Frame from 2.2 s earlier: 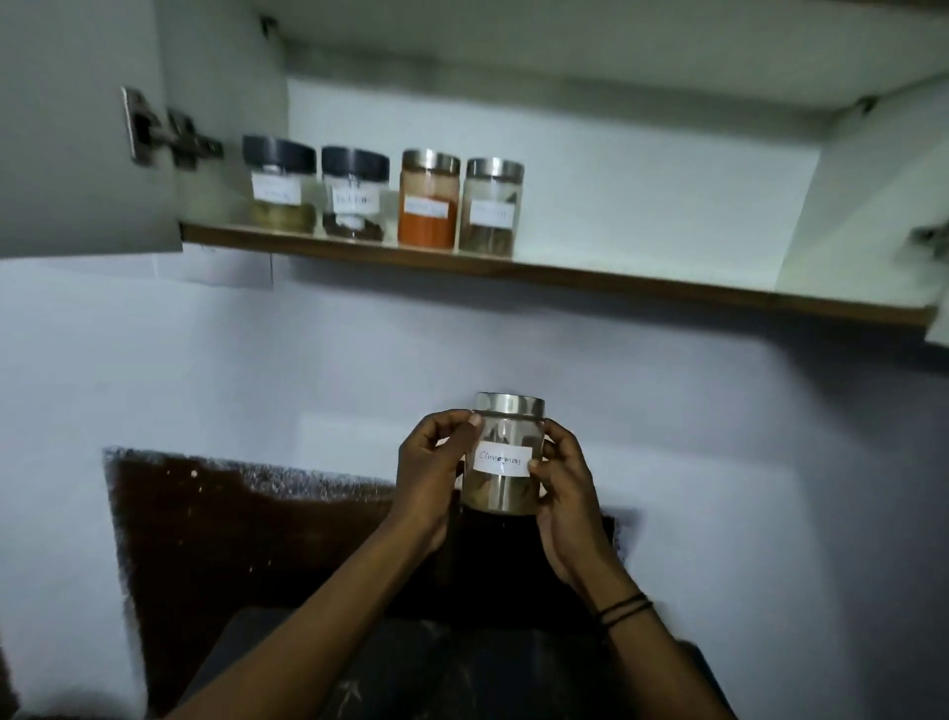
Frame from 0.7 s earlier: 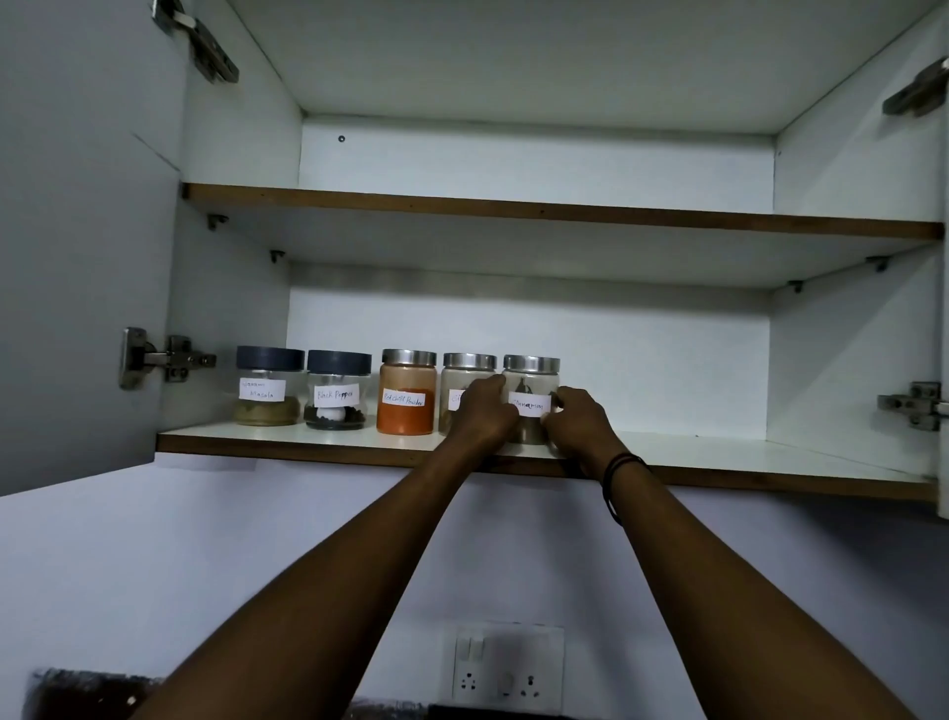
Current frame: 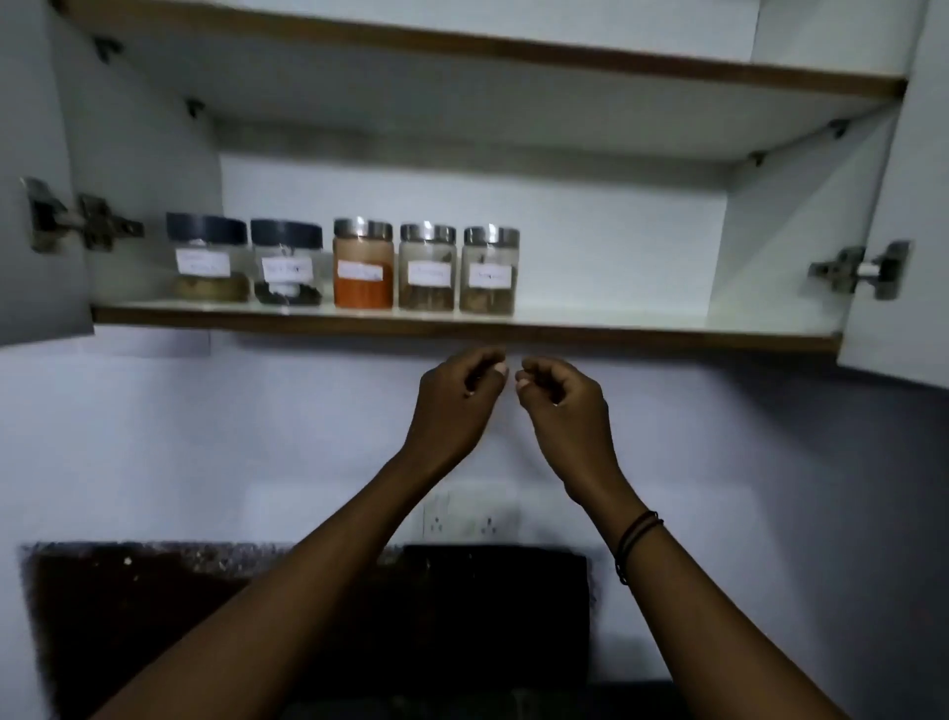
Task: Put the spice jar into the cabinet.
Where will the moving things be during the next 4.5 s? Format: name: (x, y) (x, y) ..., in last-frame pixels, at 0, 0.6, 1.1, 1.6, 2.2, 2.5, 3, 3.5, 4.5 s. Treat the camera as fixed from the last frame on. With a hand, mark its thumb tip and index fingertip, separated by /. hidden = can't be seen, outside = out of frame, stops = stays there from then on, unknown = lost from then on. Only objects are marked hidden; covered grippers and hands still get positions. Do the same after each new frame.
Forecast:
steel-lidded cloves jar: hidden outside outside outside outside (503, 673) (533, 404) (556, 267) (555, 275)
left hand: (497, 365)/(506, 350) outside outside outside outside (467, 620)/(477, 629) (483, 361)/(492, 383) (516, 242)/(524, 239) (539, 292)/(548, 295)
right hand: (524, 376)/(521, 360) outside outside outside outside (531, 662)/(525, 633) (560, 399)/(562, 372) (585, 260)/(592, 249) (591, 300)/(575, 298)

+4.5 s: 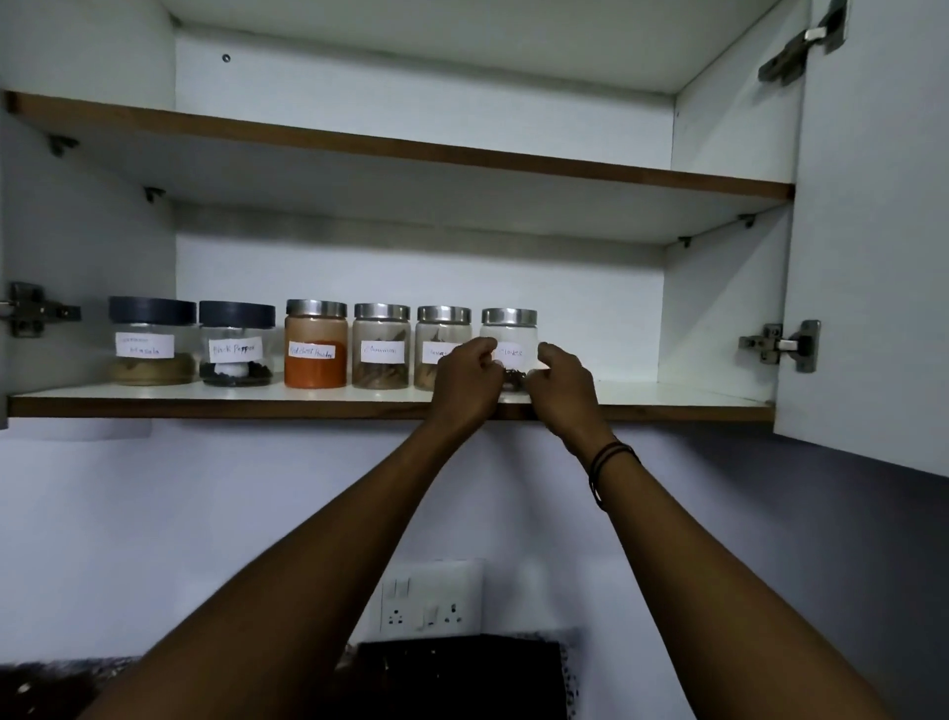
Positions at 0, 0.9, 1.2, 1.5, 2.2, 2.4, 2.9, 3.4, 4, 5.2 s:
steel-lidded black pepper jar: outside outside outside outside outside outside outside (500, 570) (548, 408) (576, 353)
left hand: (490, 368)/(499, 372) outside outside outside outside outside outside (472, 527)/(473, 525) (519, 378)/(520, 391) (584, 366)/(583, 364)
right hand: (541, 376)/(525, 373) outside outside outside outside outside outside (546, 546)/(515, 537) (597, 396)/(588, 401) (586, 375)/(587, 368)

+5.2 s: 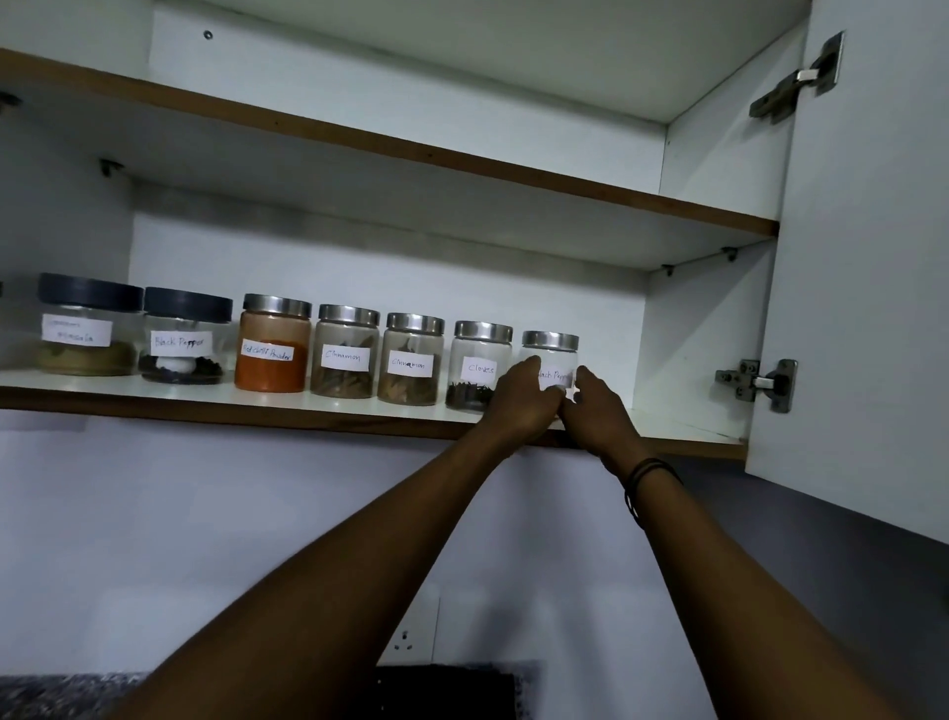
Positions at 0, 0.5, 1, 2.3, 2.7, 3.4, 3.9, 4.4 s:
grey-lidded coriander powder jar: outside outside outside outside outside outside outside (613, 453)
left hand: (556, 388)/(555, 386) (604, 573)/(623, 559) outside outside outside outside outside (598, 434)/(580, 435)
right hand: (558, 397)/(559, 390) (598, 592)/(593, 555) outside outside outside outside outside (663, 467)/(649, 447)

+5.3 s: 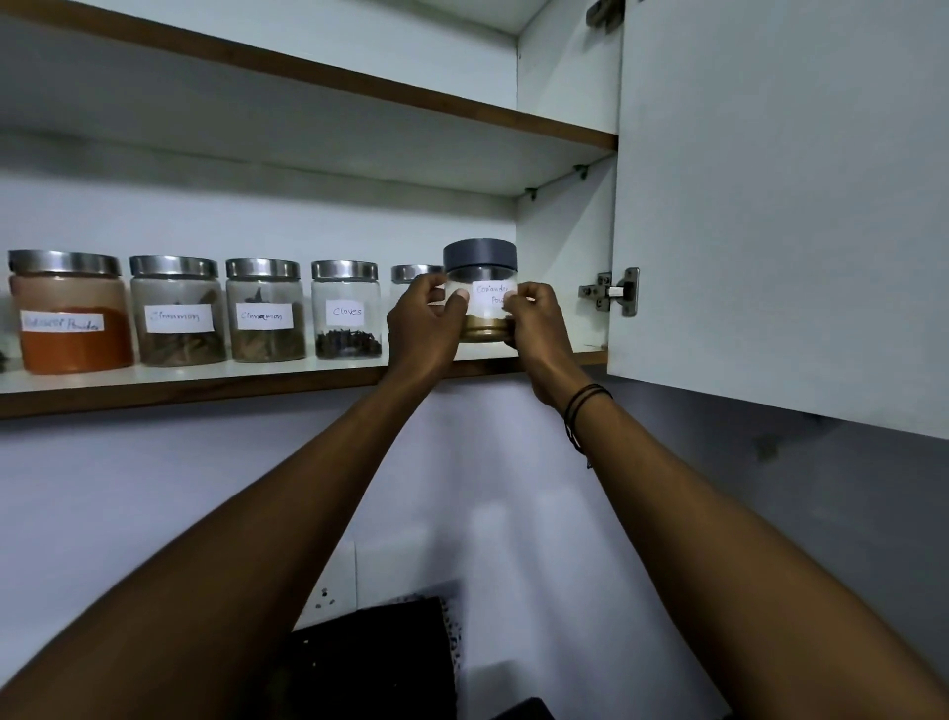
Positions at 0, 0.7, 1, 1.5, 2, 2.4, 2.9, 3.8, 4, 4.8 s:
grey-lidded coriander powder jar: (480, 290) (478, 313) stops
steel-lidded jar of green fennel seeds: outside outside outside outside outside outside outside (588, 682) (587, 594) (560, 419)
left hand: (459, 289)/(447, 280) (483, 335)/(470, 308) (475, 329)/(469, 325) (557, 487)/(560, 467) outside outside outside (547, 622)/(564, 640) (537, 558)/(555, 565) (528, 392)/(524, 390)
right hand: (505, 297)/(508, 292) (500, 323)/(501, 312) (498, 335)/(499, 327) (551, 509)/(537, 486) outside outside outside (601, 651)/(618, 617) (608, 548)/(613, 543) (585, 396)/(568, 383)

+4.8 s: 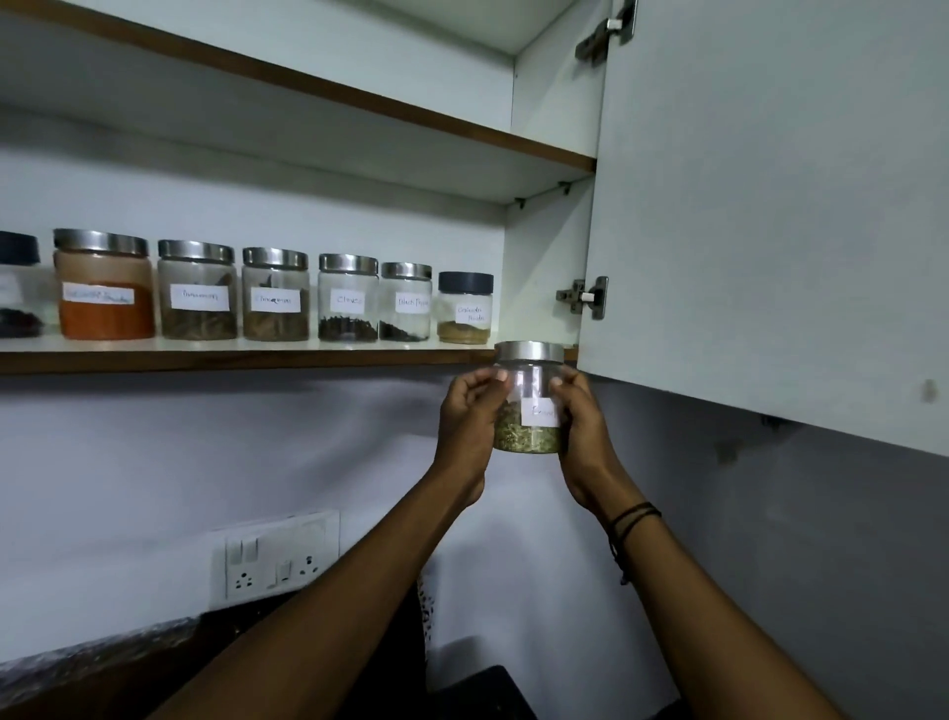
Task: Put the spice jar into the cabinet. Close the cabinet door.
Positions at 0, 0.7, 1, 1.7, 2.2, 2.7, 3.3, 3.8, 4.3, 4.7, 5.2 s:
steel-lidded jar of green fennel seeds: (528, 398) (536, 306) (532, 307) (540, 303) (540, 303) (540, 303) (540, 303) hidden hidden hidden hidden
wood-grain cabinet door with white inside: (774, 200) (774, 200) (774, 200) (774, 200) (774, 200) (774, 200) (836, 95) (615, 81) (487, 125) (430, 125) (467, 128)
left hand: (503, 375)/(500, 374) (521, 306)/(517, 295) (527, 321)/(507, 294) (575, 299)/(578, 294) (752, 257)/(757, 227) outside/(933, 180) outside (610, 121)/(608, 122) (310, 180)/(310, 145) (288, 207)/(287, 175) (291, 217)/(295, 189)
right hand: (551, 381)/(537, 369) (536, 321)/(557, 296) (531, 318)/(548, 297) (561, 320)/(555, 308) (760, 267)/(750, 242) outside outside (625, 153)/(653, 76) (319, 256)/(340, 188) (308, 281)/(318, 212) (299, 269)/(316, 211)

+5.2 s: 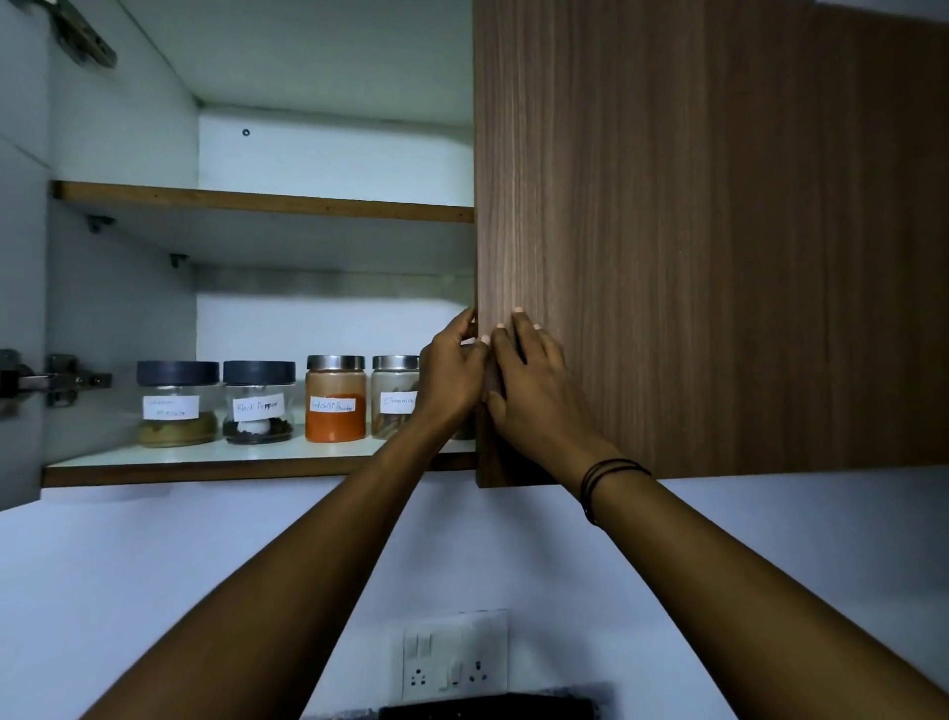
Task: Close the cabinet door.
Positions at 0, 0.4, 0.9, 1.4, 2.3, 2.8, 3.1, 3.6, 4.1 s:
wood-grain cabinet door with white inside: (22, 252) (22, 252) (22, 252) outside outside (237, 195) (246, 219) (243, 238) (239, 235)
left hand: (483, 332)/(484, 306) (358, 317)/(351, 281) outside unknown
right hand: (491, 379)/(504, 324) (365, 357)/(364, 298) outside unknown

